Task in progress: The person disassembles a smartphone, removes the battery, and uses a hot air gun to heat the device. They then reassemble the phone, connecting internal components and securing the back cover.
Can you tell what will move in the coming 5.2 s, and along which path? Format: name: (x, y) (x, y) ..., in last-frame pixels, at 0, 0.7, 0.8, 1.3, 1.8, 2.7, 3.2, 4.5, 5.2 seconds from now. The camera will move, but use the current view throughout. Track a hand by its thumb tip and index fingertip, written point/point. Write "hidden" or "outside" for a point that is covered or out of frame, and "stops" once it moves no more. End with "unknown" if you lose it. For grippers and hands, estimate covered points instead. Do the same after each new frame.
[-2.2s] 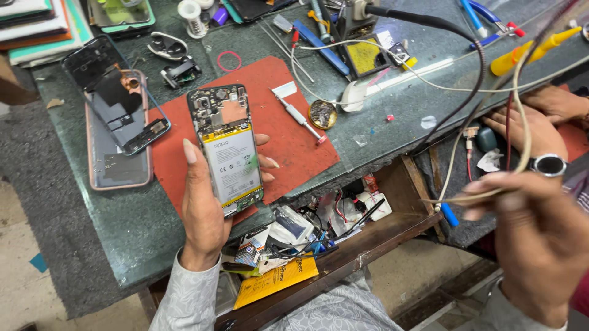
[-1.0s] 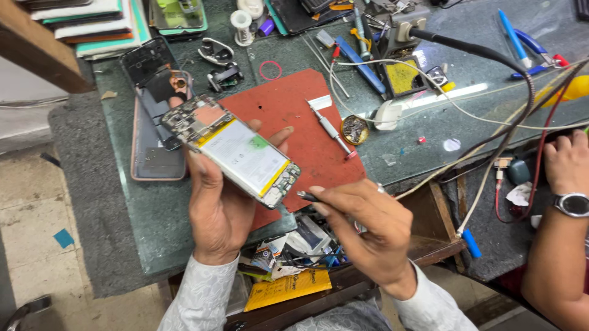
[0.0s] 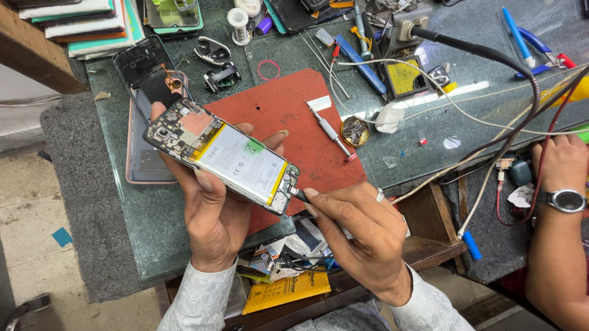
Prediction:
opened smartphone: (223, 156) (215, 158) (216, 158) (224, 159) (224, 159) (260, 135) (262, 139) (277, 173) (256, 158)
beige charging cable with black plug: (458, 165) (451, 165) (450, 165) (453, 165) (451, 165) (475, 159) (497, 158) (510, 179) (576, 158)
left hand: (205, 173)/(157, 115) (218, 170)/(142, 131) (222, 172)/(145, 130) (236, 178)/(154, 130) (234, 176)/(154, 125) (243, 160)/(225, 118) (245, 160)/(235, 124) (254, 173)/(256, 163) (230, 151)/(219, 130)
right hand: (310, 206)/(311, 193) (298, 193)/(302, 174) (300, 191)/(303, 173) (303, 193)/(302, 178) (302, 197)/(304, 174) (312, 176)/(303, 148) (313, 178)/(307, 151) (345, 193)/(341, 178) (319, 190)/(324, 167)

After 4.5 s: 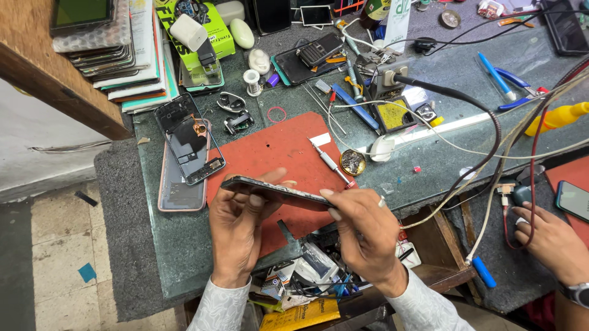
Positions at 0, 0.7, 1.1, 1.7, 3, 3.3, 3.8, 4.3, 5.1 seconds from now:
opened smartphone: (278, 193) (262, 183) (262, 177) (261, 174) (265, 182) (267, 184) (273, 181) stops
beige charging cable with black plug: (465, 187) (515, 167) (519, 176) (527, 172) (526, 186) (505, 189) (496, 195) (489, 193) (485, 197)
left hand: (259, 194)/(261, 186) (241, 181)/(233, 164) (243, 176)/(234, 157) (240, 171)/(235, 157) (246, 176)/(239, 164) (249, 184)/(244, 168) (254, 183)/(250, 165) stops
right hand: (335, 208)/(329, 194) (311, 204)/(313, 183) (304, 199)/(305, 179) (310, 194)/(310, 171) (309, 197)/(312, 187) (308, 197)/(309, 185) (306, 194)/(307, 179) stops

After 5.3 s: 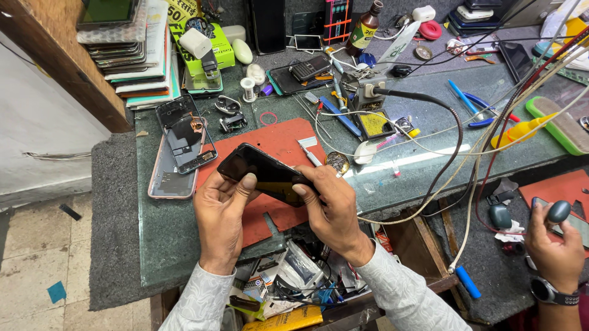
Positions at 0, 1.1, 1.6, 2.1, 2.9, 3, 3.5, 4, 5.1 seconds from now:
opened smartphone: (265, 175) (263, 176) (267, 173) (266, 173) (281, 173) (283, 179) (280, 190) (281, 193) (277, 189)
beige charging cable with black plug: (445, 184) (448, 183) (469, 174) (466, 175) (455, 172) (453, 167) (428, 159) (436, 171) (447, 175)
silver and yellow phone battery: hidden hidden hidden hidden (289, 174) (292, 177) (288, 187) (289, 189) hidden
left hand: (250, 177)/(248, 165) (249, 178)/(246, 165) (249, 176)/(245, 161) (250, 176)/(246, 161) (255, 179)/(232, 141) (252, 184)/(228, 146) (249, 198)/(254, 180) (244, 200)/(250, 181) (251, 197)/(248, 187)
right hand: (297, 185)/(297, 168) (296, 185)/(297, 170) (300, 183)/(301, 166) (300, 183)/(300, 166) (315, 183)/(305, 171) (321, 186)/(307, 175) (312, 197)/(300, 184) (326, 186)/(322, 165) (323, 190)/(320, 181)

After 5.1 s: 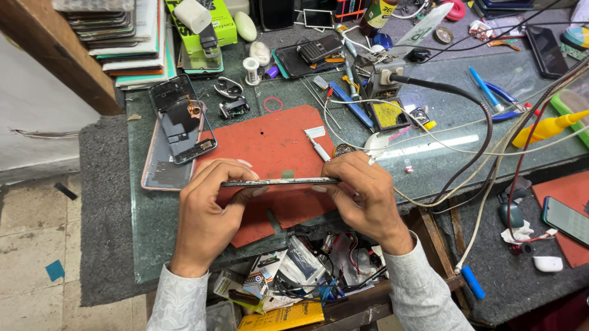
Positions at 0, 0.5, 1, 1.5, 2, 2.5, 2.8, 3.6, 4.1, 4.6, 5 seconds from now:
beige charging cable with black plug: (471, 177) (489, 165) (521, 163) (517, 167) (506, 170) (502, 168) (485, 173) (479, 171) stops
left hand: (251, 191)/(248, 180) (248, 186)/(235, 154) (246, 181)/(226, 150) (242, 179)/(220, 148) (244, 179)/(220, 150) (247, 179)/(219, 149) (252, 179)/(225, 151) stops
right hand: (330, 186)/(327, 176) (322, 187)/(325, 174) (318, 195)/(329, 183) (315, 195)/(329, 185) (313, 192)/(327, 185) (314, 190)/(324, 182) (313, 191)/(321, 180) stops

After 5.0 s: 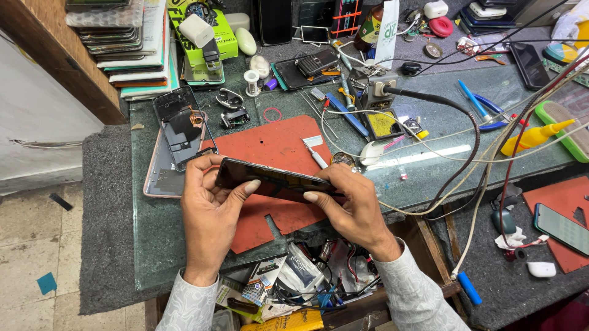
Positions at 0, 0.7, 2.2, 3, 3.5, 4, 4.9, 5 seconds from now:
opened smartphone: (275, 181) (276, 181) (280, 173) (244, 173) (208, 166) (255, 183) (249, 182) (244, 182)
beige charging cable with black plug: (465, 177) (463, 175) (452, 177) (449, 178) (449, 180) (404, 195) stops
silver and yellow phone battery: hidden hidden hidden (258, 176) (224, 169) (254, 194) (251, 191) (246, 190)
right hand: (308, 195)/(316, 183) (309, 195)/(317, 183) (319, 187)/(322, 186) (305, 200)/(309, 184) (314, 200)/(298, 187) (302, 190)/(306, 183) (284, 180)/(293, 169) (274, 194)/(287, 183)

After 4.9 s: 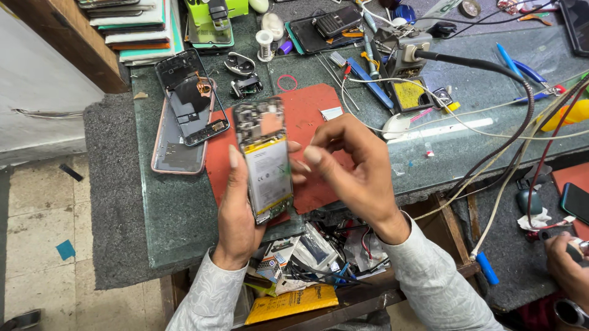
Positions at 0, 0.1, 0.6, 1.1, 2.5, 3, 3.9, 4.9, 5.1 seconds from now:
opened smartphone: (263, 159) (257, 159) (255, 161) (245, 143) (265, 172) (284, 180) (293, 184) (293, 183) (284, 177)
silver and yellow phone battery: (269, 174) (264, 173) (263, 177) (269, 173) (311, 162) stops
left hand: (229, 157)/(290, 148) (221, 158)/(281, 142) (220, 163)/(274, 148) (216, 160)/(246, 129) (225, 157)/(273, 141) (247, 165)/(284, 148) (266, 167)/(304, 150) (269, 170)/(303, 150) (254, 165)/(296, 153)
right hand: (303, 158)/(313, 146) (291, 174)/(306, 161) (287, 174)/(293, 170) (294, 175)/(301, 163) (289, 172)/(295, 158) (287, 172)/(292, 152) (295, 169)/(300, 158) (297, 169)/(305, 161) (300, 177)/(310, 166)

